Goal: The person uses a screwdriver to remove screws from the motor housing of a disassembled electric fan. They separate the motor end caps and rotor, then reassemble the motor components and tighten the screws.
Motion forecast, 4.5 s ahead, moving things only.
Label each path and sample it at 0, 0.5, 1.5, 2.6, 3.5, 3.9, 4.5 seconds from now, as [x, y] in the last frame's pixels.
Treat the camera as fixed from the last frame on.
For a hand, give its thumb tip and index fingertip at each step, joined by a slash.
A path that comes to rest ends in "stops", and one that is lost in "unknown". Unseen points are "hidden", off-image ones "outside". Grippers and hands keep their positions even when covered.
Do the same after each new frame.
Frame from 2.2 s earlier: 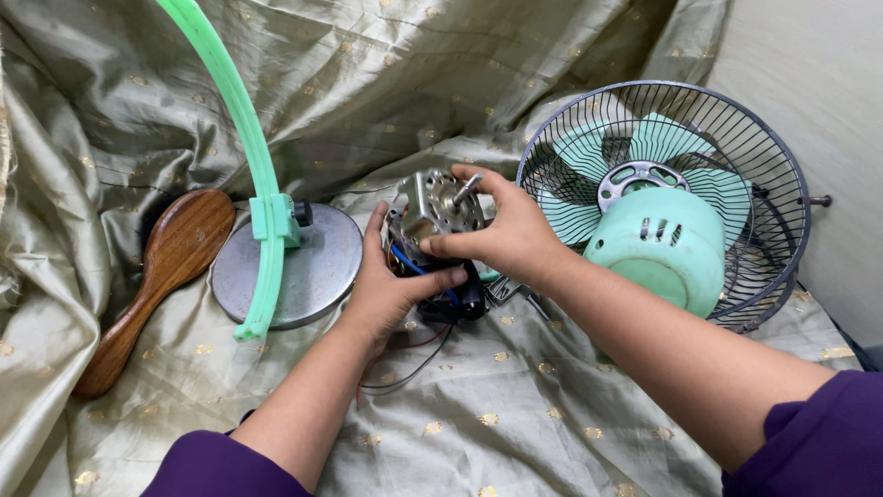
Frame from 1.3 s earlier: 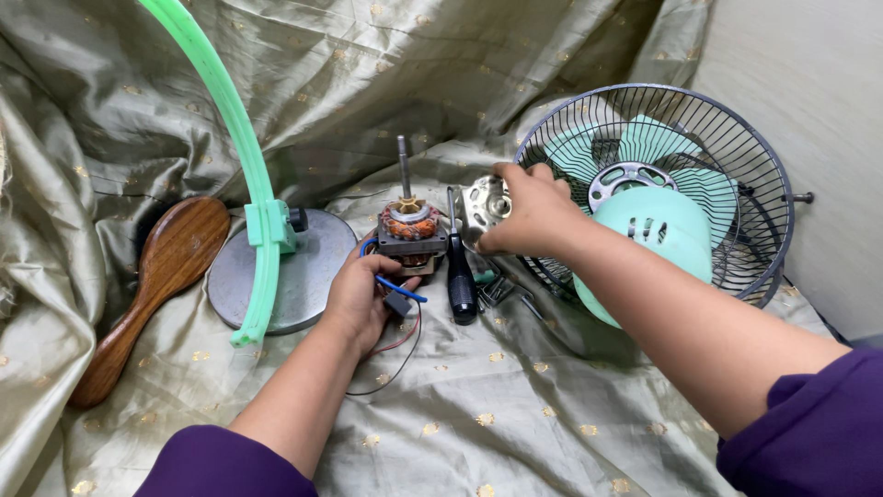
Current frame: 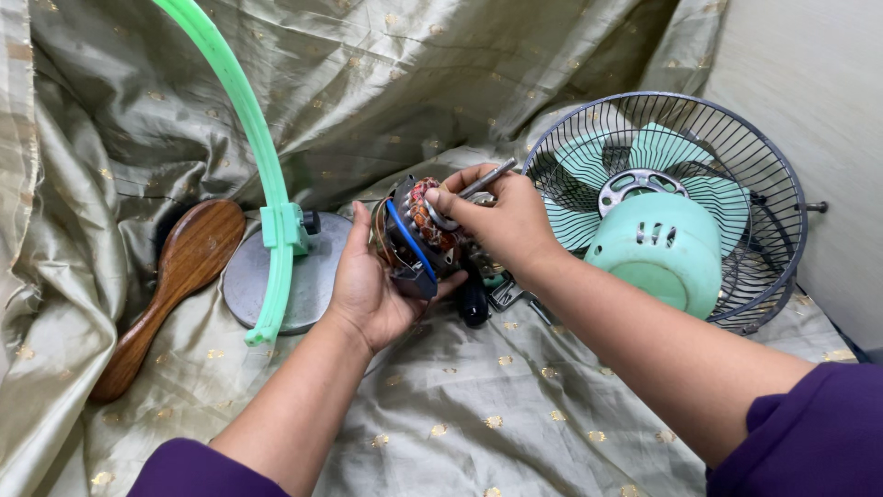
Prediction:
perforated metal motor end cap: [385, 235] [406, 184] [368, 212] [405, 323] [420, 300] [429, 299] [436, 309]
motor stator with copper coils and wires: [418, 228] [440, 192] [443, 167] [384, 233] [405, 220] [416, 223] [414, 201]
silver rotor with shaft: [444, 206] [472, 188] [435, 161] [477, 131] [405, 179] [411, 181] [430, 180]
left hand: [355, 203]/[429, 212] [399, 191]/[399, 150] [304, 158]/[368, 173] [371, 220]/[407, 229] [358, 187]/[418, 210] [382, 182]/[440, 207] [398, 175]/[450, 203]
right hand: [428, 196]/[441, 192] [461, 168]/[446, 176] [490, 152]/[455, 158] [509, 128]/[479, 125] [418, 155]/[405, 147] [415, 166]/[416, 156] [423, 174]/[412, 164]

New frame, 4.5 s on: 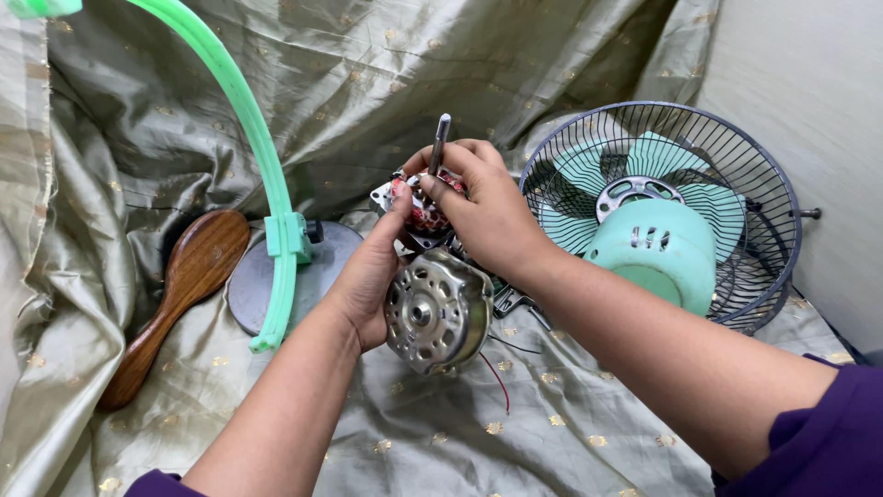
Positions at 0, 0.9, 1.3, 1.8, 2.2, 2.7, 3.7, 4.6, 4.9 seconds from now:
perforated metal motor end cap: [436, 312] [340, 240] [343, 239] [366, 219] [372, 230] [391, 136] [428, 235] [415, 247] [414, 247]
motor stator with copper coils and wires: [415, 207] [455, 204] [440, 208] [422, 211] [428, 206] [426, 247] [451, 261] [455, 271] [449, 266]
silver rotor with shaft: [430, 186] [496, 187] [482, 202] [468, 197] [473, 188] [428, 232] hidden hidden [452, 294]
left hand: [400, 182]/[450, 209] [263, 167]/[354, 178] [265, 186]/[354, 198] [307, 164]/[397, 187] [344, 151]/[387, 180] [441, 165]/[368, 103] [458, 258]/[434, 183] [448, 301]/[404, 221] [436, 276]/[406, 226]
right hand: [424, 181]/[413, 171] [493, 185]/[481, 181] [470, 204]/[427, 212] [452, 196]/[428, 201] [464, 184]/[418, 194] [407, 289]/[428, 229] [416, 287]/[462, 208] [466, 336]/[486, 224] [462, 330]/[486, 240]

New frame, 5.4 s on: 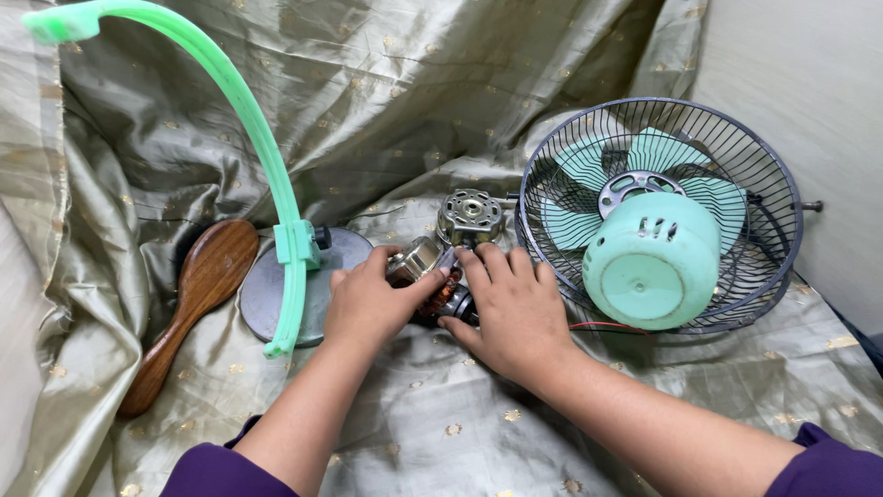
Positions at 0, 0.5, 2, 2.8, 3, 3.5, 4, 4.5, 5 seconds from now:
perforated metal motor end cap: [415, 262] [395, 259] [371, 254] [360, 239] [367, 255] [365, 242] [369, 239] [377, 242] [400, 290]
motor stator with copper coils and wires: [443, 282] [428, 275] [403, 279] [420, 243] [400, 252] [406, 247] [402, 258] [410, 241] [403, 257]
silver rotor with shaft: [462, 304] [450, 302] [435, 277] [465, 248] [449, 249] [454, 246] [452, 260] [460, 244] [439, 236]
left hand: [442, 281]/[395, 256] [425, 267]/[380, 281] [394, 255]/[362, 251] [335, 203]/[393, 221] [344, 207]/[415, 230] [328, 207]/[390, 214] [342, 201]/[393, 220] [422, 261]/[378, 218] [364, 230]/[407, 241]
right hand: [448, 325]/[469, 250] [433, 327]/[468, 272] [410, 307]/[428, 254] [436, 293]/[452, 218] [427, 297]/[439, 217] [423, 290]/[444, 223] [424, 301]/[441, 242] [430, 263]/[438, 223] [427, 272]/[427, 216]

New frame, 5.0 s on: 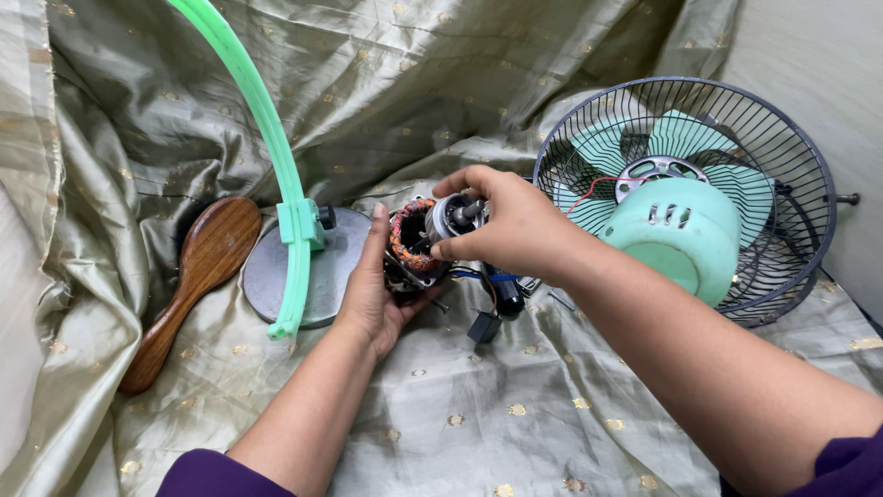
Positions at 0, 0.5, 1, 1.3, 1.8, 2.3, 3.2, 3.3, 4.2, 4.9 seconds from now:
perforated metal motor end cap: [410, 276] [419, 279] [424, 295] [423, 298] [416, 298] hidden hidden hidden [426, 256] [418, 171]
motor stator with copper coils and wires: [414, 242] [422, 249] [418, 268] [417, 271] [426, 271] [414, 236] [424, 236] [424, 231] [433, 212] [428, 212]
silver rotor with shaft: [454, 221] [434, 214] [418, 231] [421, 237] [421, 241] [414, 203] [433, 209] [429, 199] [443, 190] [433, 215]
left hand: [376, 212]/[418, 226] [378, 218]/[434, 229] [392, 245]/[426, 244] [395, 255]/[425, 245] [393, 253]/[424, 245] [379, 215]/[408, 214] [357, 196]/[433, 206] [361, 197]/[436, 204] [415, 185]/[450, 190] [416, 203]/[413, 186]
right hand: [441, 257]/[441, 200] [433, 250]/[414, 177] [416, 238]/[401, 207] [414, 250]/[416, 192] [431, 237]/[418, 223] [443, 204]/[427, 176] [440, 272]/[413, 182] [431, 268]/[415, 171] [442, 255]/[427, 159] [449, 205]/[437, 172]

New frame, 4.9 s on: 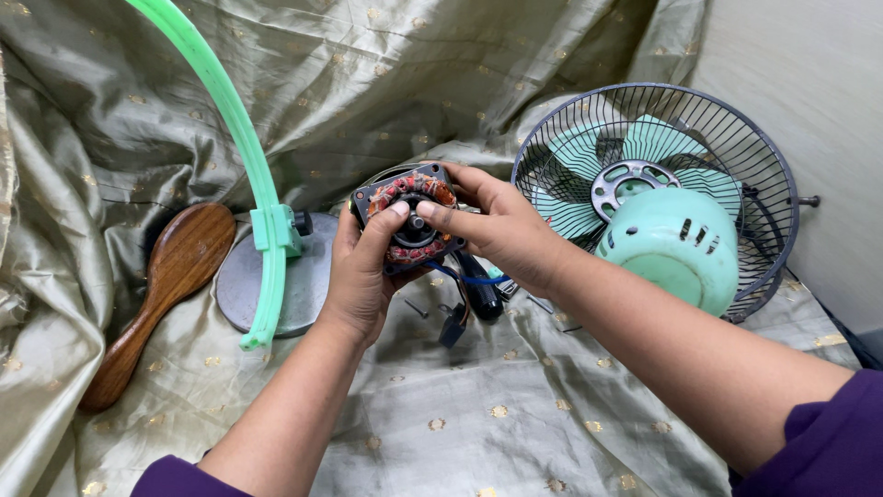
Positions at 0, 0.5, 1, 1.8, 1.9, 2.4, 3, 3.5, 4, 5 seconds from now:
perforated metal motor end cap: [462, 197] [462, 197] [456, 204] [436, 162] [420, 179] [421, 202] [444, 176] [444, 181] [451, 172] [443, 178]
perforated metal motor end cap: [397, 177] [393, 194] hidden hidden hidden hidden [416, 255] [417, 258] [418, 262] hidden
motor stator with copper coils and wires: [408, 218] [407, 236] [394, 252] [398, 253] [396, 256] [410, 253] [426, 228] [429, 237] [427, 232] [414, 230]
silver rotor with shaft: [414, 221] [413, 240] [391, 250] [399, 250] [399, 251] hidden hidden hidden hidden hidden
left hand: [396, 209]/[393, 192] [400, 226]/[393, 206] [344, 235]/[390, 234] [335, 233]/[393, 236] [332, 233]/[395, 235] [347, 213]/[421, 232] [348, 206]/[426, 225] [350, 206]/[428, 227] [356, 204]/[425, 214] [366, 194]/[415, 215]
right hand: [430, 211]/[417, 178] [419, 223]/[423, 182] [457, 220]/[473, 168] [432, 201]/[457, 140] [415, 233]/[432, 158] [414, 244]/[434, 194] [433, 190]/[462, 143] [428, 196]/[461, 146] [432, 191]/[464, 138] [419, 215]/[450, 149]

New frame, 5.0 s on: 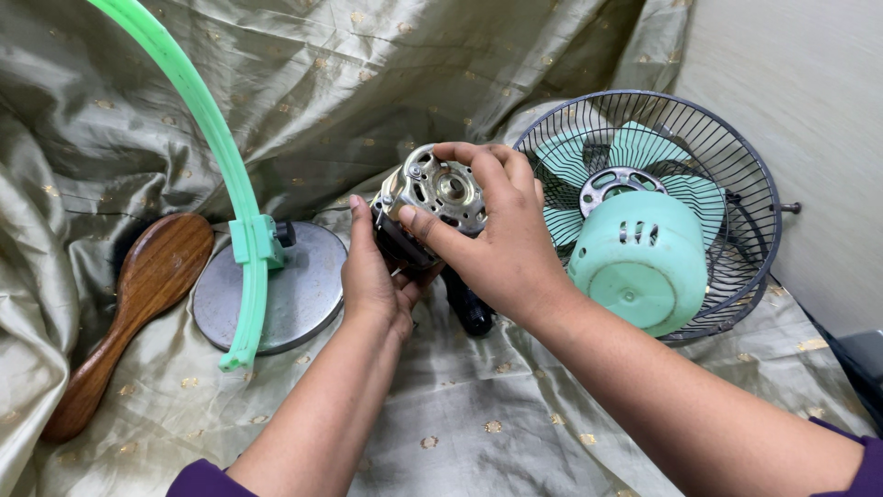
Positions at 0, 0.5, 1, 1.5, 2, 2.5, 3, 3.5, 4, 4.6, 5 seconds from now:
perforated metal motor end cap: [439, 192] [437, 180] [433, 183] [427, 199] [412, 199] [395, 178] [403, 191] [391, 200] [353, 216] [295, 218] [285, 249]
perforated metal motor end cap: hidden hidden hidden hidden hidden hidden [346, 210] [339, 210] [301, 226] [352, 232] [353, 234]
motor stator with copper coils and wires: [402, 235] [407, 229] [402, 234] [397, 245] [407, 257] [399, 239] [359, 204] [350, 204] [312, 222] [338, 235] [332, 241]
silver rotor with shaft: hidden hidden hidden [445, 193] [413, 189] [397, 169] [385, 185] [374, 201] [362, 216] [283, 217] [260, 255]
mint green plastic motor cover: [639, 261] [639, 261] [639, 261] [639, 261] [639, 261] [639, 261] [639, 261] [639, 261] [639, 261] [639, 261] [729, 253]
left hand: [352, 199]/[402, 219] [350, 200]/[402, 216] [352, 198]/[403, 216] [348, 194]/[407, 212] [377, 191]/[415, 206] [361, 174]/[391, 184] [407, 197]/[372, 192] [400, 203]/[322, 176] [346, 210]/[288, 189] [248, 218]/[301, 203] [235, 242]/[315, 219]
right hand: [409, 222]/[439, 154] [409, 205]/[441, 145] [402, 211]/[434, 146] [402, 241]/[438, 164] [411, 262]/[426, 157] [429, 188]/[425, 164] [440, 216]/[439, 176] [496, 208]/[482, 180] [455, 299]/[447, 275] [466, 297]/[454, 261] [582, 209]/[590, 174]

